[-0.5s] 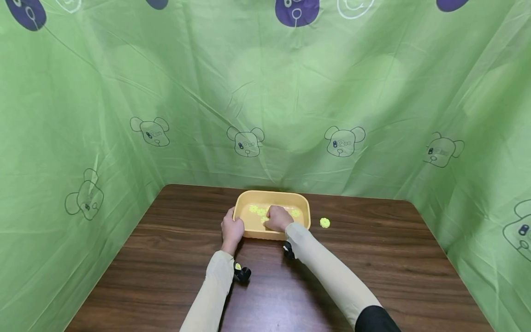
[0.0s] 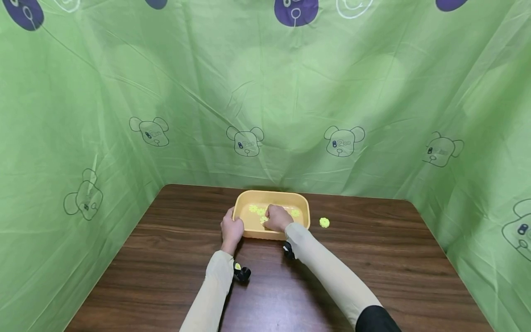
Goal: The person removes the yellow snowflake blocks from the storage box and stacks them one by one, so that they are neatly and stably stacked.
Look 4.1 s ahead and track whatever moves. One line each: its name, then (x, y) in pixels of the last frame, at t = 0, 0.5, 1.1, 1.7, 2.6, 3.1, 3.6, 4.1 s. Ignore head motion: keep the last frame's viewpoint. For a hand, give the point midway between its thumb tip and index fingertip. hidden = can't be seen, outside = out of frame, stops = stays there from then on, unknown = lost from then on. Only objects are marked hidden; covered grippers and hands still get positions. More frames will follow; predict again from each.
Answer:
yellow snowflake block: (264, 219) (264, 220) (278, 203) (318, 196) (324, 219) stops
right hand: (264, 224) (264, 223) (278, 205) (320, 195) (326, 219) stops

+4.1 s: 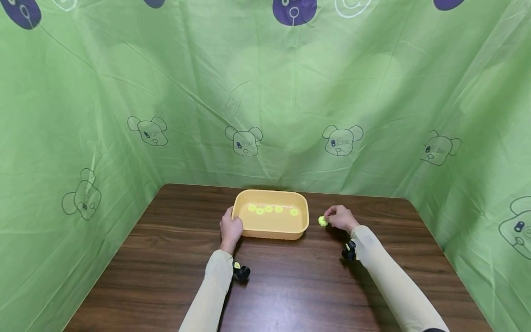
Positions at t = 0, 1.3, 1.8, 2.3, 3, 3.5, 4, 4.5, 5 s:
yellow snowflake block: (279, 208) (279, 208) (278, 209) (279, 211) (287, 193) (324, 188) (328, 213) (322, 219) (323, 221)
right hand: (325, 217) (279, 209) (282, 214) (283, 214) (289, 194) (327, 187) (328, 210) (323, 216) (323, 218)

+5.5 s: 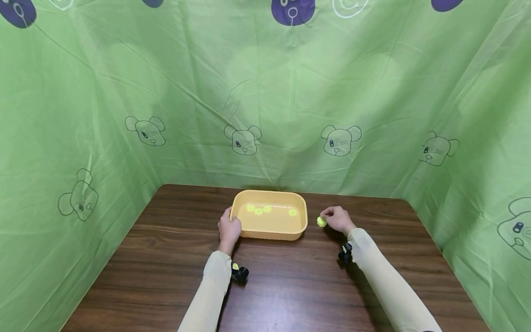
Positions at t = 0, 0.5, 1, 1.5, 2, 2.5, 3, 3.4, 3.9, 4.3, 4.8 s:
yellow snowflake block: (267, 208) (267, 208) (267, 208) (267, 208) (267, 208) (267, 209) (269, 213) (270, 213) (291, 197) (318, 203) (321, 217)
right hand: (322, 218) (321, 214) (308, 188) (273, 195) (266, 209) (266, 211) (269, 216) (271, 213) (291, 195) (317, 201) (321, 214)

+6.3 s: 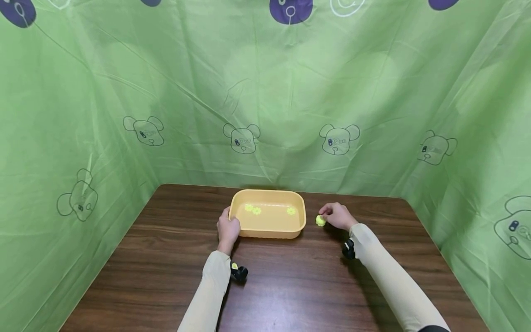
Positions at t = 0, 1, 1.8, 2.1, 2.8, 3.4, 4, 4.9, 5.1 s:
yellow snowflake block: (256, 211) (256, 211) (256, 211) (255, 209) (257, 210) (269, 196) (318, 199) (320, 216) (320, 217)
right hand: (321, 217) (297, 190) (256, 208) (256, 211) (259, 213) (271, 195) (320, 198) (320, 215) (319, 215)

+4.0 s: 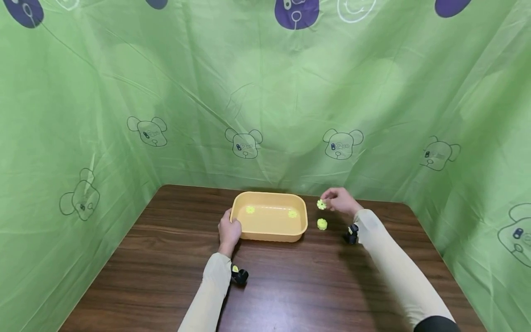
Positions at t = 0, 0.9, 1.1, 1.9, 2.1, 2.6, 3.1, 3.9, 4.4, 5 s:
yellow snowflake block: (321, 204) (322, 221) stops
yellow snowflake block: (250, 209) (250, 209) (250, 209) (250, 209) (250, 209) (250, 209) (250, 209) (254, 211) (260, 216) (263, 216)
right hand: (323, 203) (322, 220) (322, 220) (322, 221) (322, 221) (304, 195) (262, 201) (256, 218) (259, 221) (263, 217)

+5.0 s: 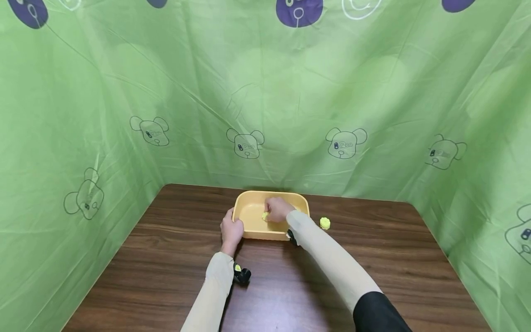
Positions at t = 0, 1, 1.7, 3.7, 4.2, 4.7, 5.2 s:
yellow snowflake block: (265, 217) (320, 199) (325, 220) stops
right hand: (266, 218) (320, 196) (327, 218) (326, 215) (305, 198) (289, 207) (291, 212)

